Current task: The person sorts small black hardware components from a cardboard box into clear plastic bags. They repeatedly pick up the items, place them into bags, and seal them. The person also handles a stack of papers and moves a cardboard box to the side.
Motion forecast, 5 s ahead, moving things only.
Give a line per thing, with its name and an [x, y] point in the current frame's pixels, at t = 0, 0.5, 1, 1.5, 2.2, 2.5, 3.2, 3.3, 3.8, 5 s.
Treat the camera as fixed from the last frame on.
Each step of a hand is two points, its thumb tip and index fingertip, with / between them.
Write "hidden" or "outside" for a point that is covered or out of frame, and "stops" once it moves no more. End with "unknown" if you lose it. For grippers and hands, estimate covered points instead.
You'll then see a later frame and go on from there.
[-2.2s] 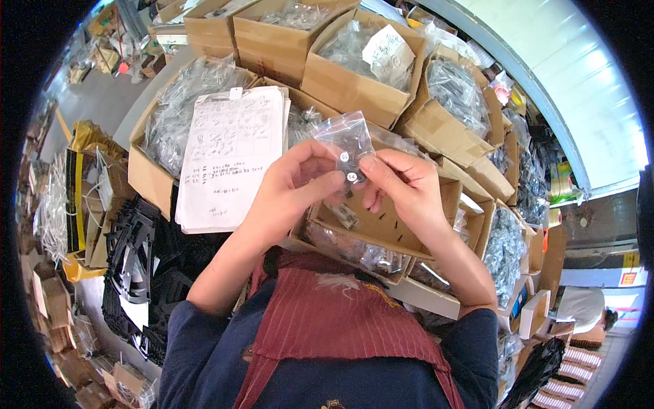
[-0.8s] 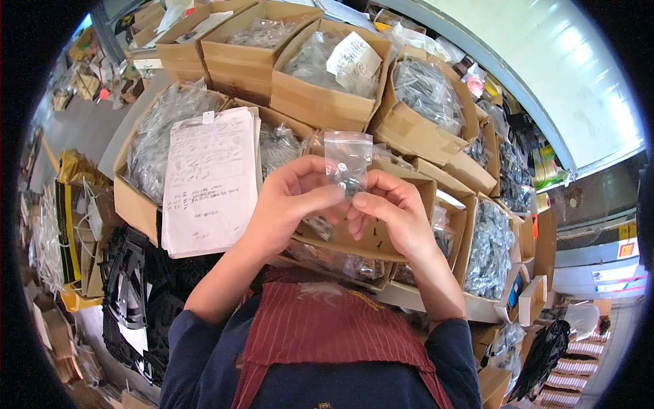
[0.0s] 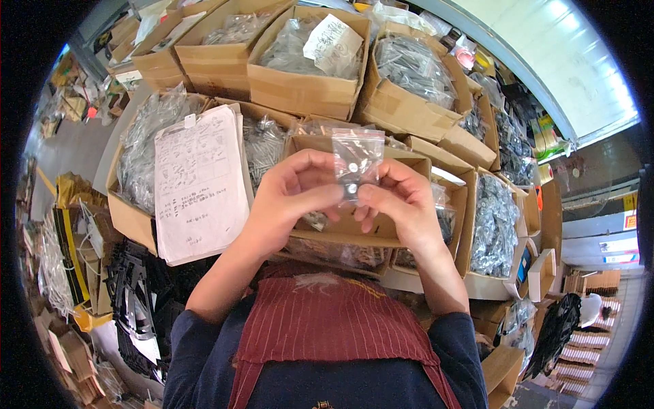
small clear zip bag of black parts: [357, 166] [360, 160] [330, 143] [343, 154] [339, 160] [334, 165] [328, 184] [326, 186] [323, 180] [313, 188]
left hand: [339, 191]/[341, 168] [337, 194]/[335, 170] [341, 189]/[333, 161] [329, 184]/[333, 161] [336, 189]/[335, 167] [336, 192]/[337, 170] [332, 190]/[339, 188] [338, 191]/[343, 192] [340, 205]/[340, 190] [326, 191]/[327, 181]
right hand: [365, 192]/[361, 184] [357, 190]/[357, 177] [352, 199]/[348, 165] [362, 188]/[360, 153] [359, 195]/[354, 162] [360, 196]/[354, 167] [362, 205]/[355, 172] [360, 207]/[355, 173] [359, 206]/[361, 174] [356, 187]/[334, 180]

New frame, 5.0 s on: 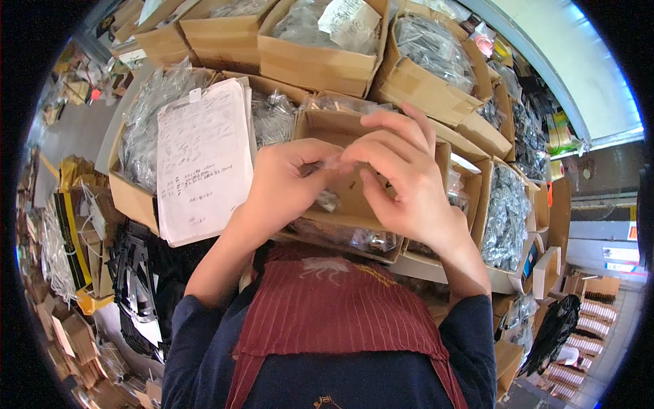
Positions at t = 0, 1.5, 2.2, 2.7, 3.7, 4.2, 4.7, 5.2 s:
small clear zip bag of black parts: [327, 167] [274, 171] [301, 181] [266, 175] [270, 178] [302, 195] [261, 178] [273, 173]
clear zip bag of metal pins and white discs: [327, 200] [327, 200] [342, 183] [354, 169] hidden hidden hidden [351, 164]
left hand: [341, 171]/[342, 160] [306, 176]/[296, 161] [327, 191]/[320, 180] [300, 175]/[292, 172] [306, 183]/[296, 176] [339, 201]/[329, 185] [298, 181]/[284, 175] [303, 178]/[291, 172]
right hand: [375, 168]/[352, 160] [340, 172]/[334, 163] [335, 164]/[304, 152] [369, 173]/[371, 167] [334, 185]/[327, 175] [319, 178]/[312, 166] [331, 167]/[320, 153] [333, 192]/[319, 174]

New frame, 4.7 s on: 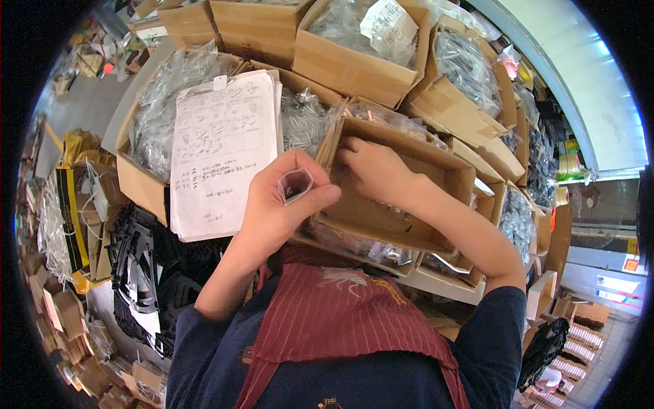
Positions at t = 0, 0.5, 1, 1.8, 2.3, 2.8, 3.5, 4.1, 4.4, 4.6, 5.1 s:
small clear zip bag of black parts: [294, 186] [305, 181] [357, 208] [327, 194] [298, 204] [303, 201] [305, 195] [300, 194] [297, 196] [301, 195] [350, 215]
clear zip bag of metal pins and white discs: hidden [389, 184] [393, 189] [398, 196] [381, 138] [338, 167] stops
bunch of small black screws: [393, 210] [393, 210] [393, 210] [393, 210] [393, 210] hidden hidden [367, 194] hidden hidden hidden
left hand: [333, 194]/[319, 185] [337, 190]/[325, 182] [379, 224]/[373, 200] [363, 208]/[353, 201] [330, 189]/[319, 191] [337, 191]/[327, 190] [342, 192]/[332, 190] [336, 190]/[326, 187] [335, 193]/[325, 188] [338, 194]/[327, 189] [379, 218]/[370, 200]
right hand: [356, 176]/[347, 160] [355, 201]/[344, 182] [373, 213]/[368, 208] [407, 189]/[400, 156] [410, 152]/[416, 159] [393, 209]/[377, 191] [384, 207]/[380, 197] [370, 194]/[369, 180] [376, 207]/[369, 197] [369, 211]/[364, 202] [376, 209]/[363, 205]

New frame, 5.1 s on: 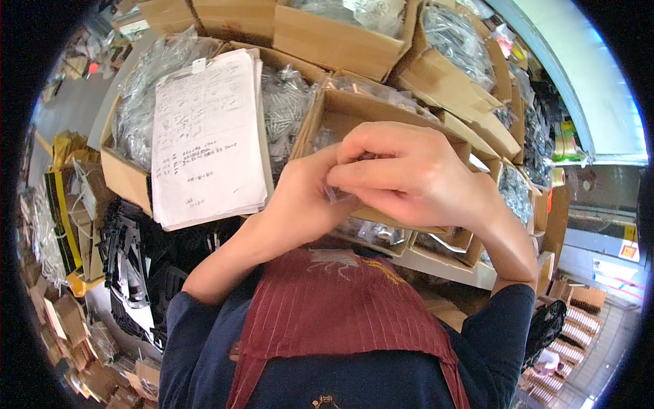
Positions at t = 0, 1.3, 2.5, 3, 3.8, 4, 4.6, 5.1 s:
small clear zip bag of black parts: [335, 190] [356, 183] [359, 180] [359, 180] [356, 178] [353, 183] [350, 177] [344, 183]
left hand: [367, 193]/[356, 174] [374, 195]/[364, 177] [377, 193]/[366, 182] [377, 193]/[367, 184] [375, 192]/[366, 181] [377, 190]/[366, 173] [374, 189]/[364, 180] [370, 191]/[358, 180]
right hand: [362, 182]/[347, 177] [385, 177]/[379, 165] [404, 168]/[405, 164] [411, 161]/[400, 149] [397, 165]/[394, 155] [380, 178]/[369, 167] [393, 163]/[391, 155] [397, 175]/[384, 163]

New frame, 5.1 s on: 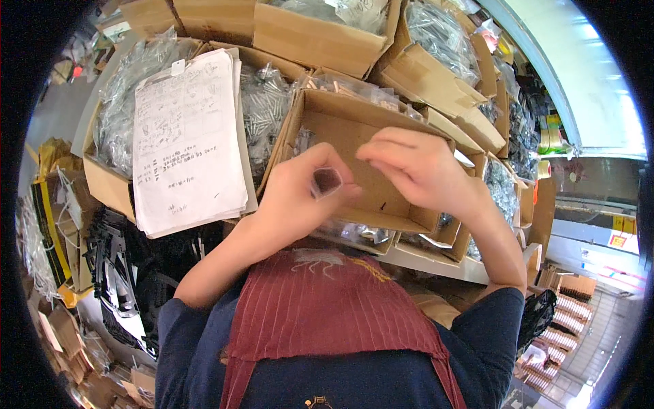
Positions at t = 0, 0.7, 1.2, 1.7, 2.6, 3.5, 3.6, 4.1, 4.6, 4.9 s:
small clear zip bag of black parts: [326, 184] [249, 188] [253, 185] [257, 183] [318, 192] [342, 190] [345, 198] [342, 201] [354, 210] [367, 218]
left hand: [353, 191]/[340, 180] [285, 183]/[277, 177] [290, 180]/[280, 174] [290, 177]/[282, 172] [353, 200]/[353, 169] [338, 186]/[335, 184] [340, 189]/[339, 187] [331, 190]/[331, 188] [330, 200]/[335, 197] [351, 216]/[353, 212]
right hand: [381, 174]/[367, 163] [393, 214]/[391, 208] [319, 205]/[306, 200] [317, 208]/[305, 201] [356, 188]/[320, 174] [361, 190]/[363, 177] [361, 189]/[360, 179] [371, 201]/[373, 195] [386, 209]/[393, 203] [374, 221]/[385, 213]

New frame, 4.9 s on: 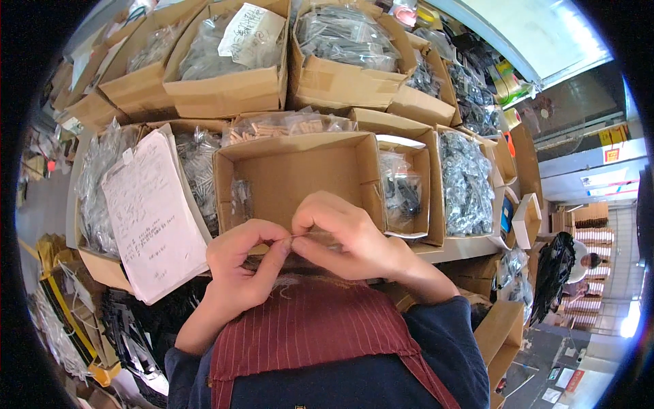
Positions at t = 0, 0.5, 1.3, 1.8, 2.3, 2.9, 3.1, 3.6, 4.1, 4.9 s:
small clear zip bag of black parts: [292, 243] [288, 254] [298, 249] [439, 178] hidden hidden hidden hidden hidden hidden
clear zip bag of metal pins and white discs: [241, 199] [241, 199] [241, 199] [241, 199] [241, 199] [241, 199] [272, 210] [238, 234] [239, 242] [218, 201]
left hand: [281, 245]/[280, 241] [272, 245]/[274, 238] [271, 226]/[263, 232] [191, 207]/[193, 191] [183, 223]/[168, 207] [179, 208]/[153, 203] [159, 225]/[134, 231] [212, 238]/[194, 207] [251, 217]/[259, 210] [241, 209]/[233, 175]
right hand: [299, 243]/[304, 234] [296, 251]/[299, 238] [325, 242]/[328, 235] [454, 179]/[455, 174] [300, 214]/[270, 194] [289, 199]/[271, 191] [303, 201]/[294, 191] [294, 198]/[279, 184] [301, 233]/[283, 211] [280, 215]/[264, 185]

